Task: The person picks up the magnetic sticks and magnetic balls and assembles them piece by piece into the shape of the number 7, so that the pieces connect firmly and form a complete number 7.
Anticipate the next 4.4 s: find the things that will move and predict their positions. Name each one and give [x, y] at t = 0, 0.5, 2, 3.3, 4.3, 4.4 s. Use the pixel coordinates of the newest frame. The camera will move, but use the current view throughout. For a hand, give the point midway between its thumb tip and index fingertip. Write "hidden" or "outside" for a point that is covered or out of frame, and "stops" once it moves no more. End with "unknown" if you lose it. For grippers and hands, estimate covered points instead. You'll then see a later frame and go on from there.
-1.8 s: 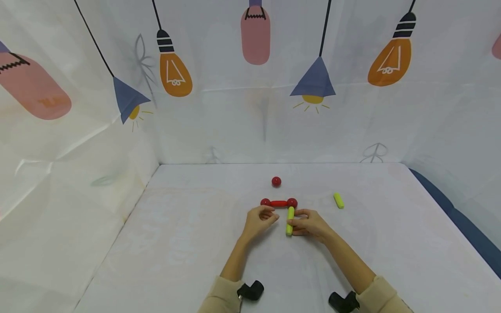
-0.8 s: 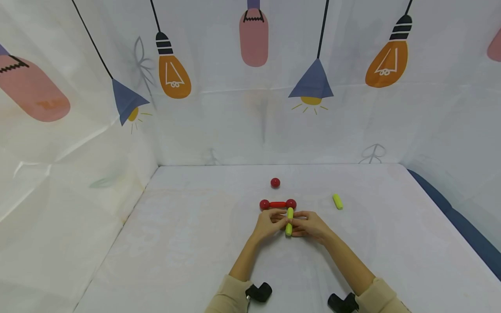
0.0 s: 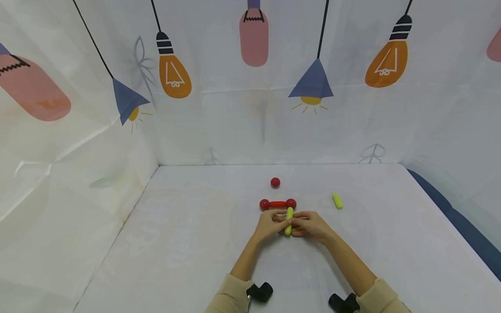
short yellow magnetic stick: [337, 202] [337, 202] [337, 202] [339, 199] [331, 208] [329, 208]
right hand: [293, 221] [294, 221] [346, 199] [344, 203] [334, 208] [332, 209]

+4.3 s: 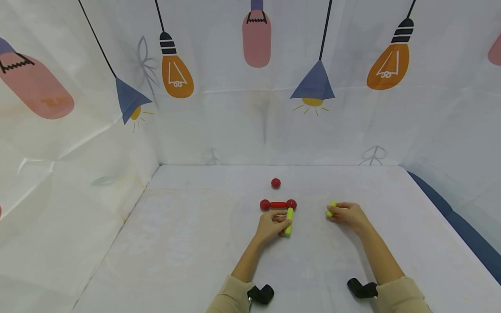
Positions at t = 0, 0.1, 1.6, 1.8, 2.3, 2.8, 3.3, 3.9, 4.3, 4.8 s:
short yellow magnetic stick: [331, 209] [330, 210] [306, 228] [304, 231] [298, 237] [292, 240] [289, 242] stops
right hand: [334, 209] [333, 210] [308, 229] [305, 232] [298, 237] [292, 241] [287, 244] stops

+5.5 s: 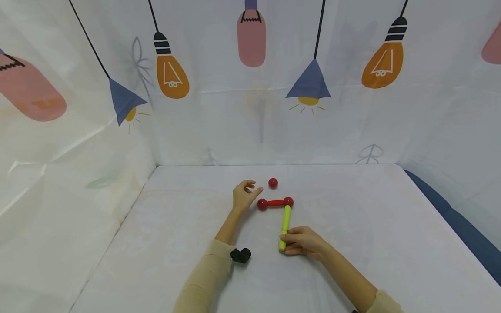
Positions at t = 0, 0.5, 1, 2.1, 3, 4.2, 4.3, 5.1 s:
short yellow magnetic stick: [283, 242] [282, 242] [283, 242] [283, 242] [283, 242] [280, 236] [280, 235] [280, 229]
red magnetic ball: [273, 183] [273, 183] [273, 183] [263, 181] [247, 198] [268, 231] [268, 232] [273, 240]
left hand: [259, 187] [270, 182] [274, 182] [263, 181] [248, 199] [269, 234] [269, 234] [274, 243]
right hand: [282, 241] [282, 241] [282, 241] [282, 242] [282, 241] [280, 235] [280, 234] [281, 228]

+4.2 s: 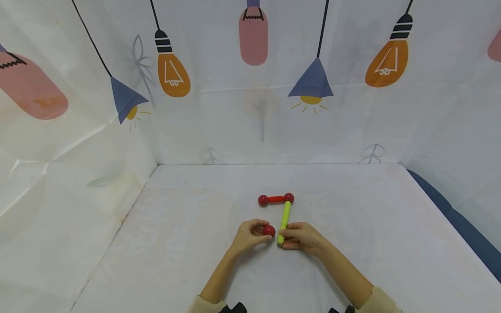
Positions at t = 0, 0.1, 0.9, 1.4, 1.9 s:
red magnetic ball: [269, 231] [270, 232] [274, 240] stops
left hand: [270, 234] [270, 234] [276, 243] stops

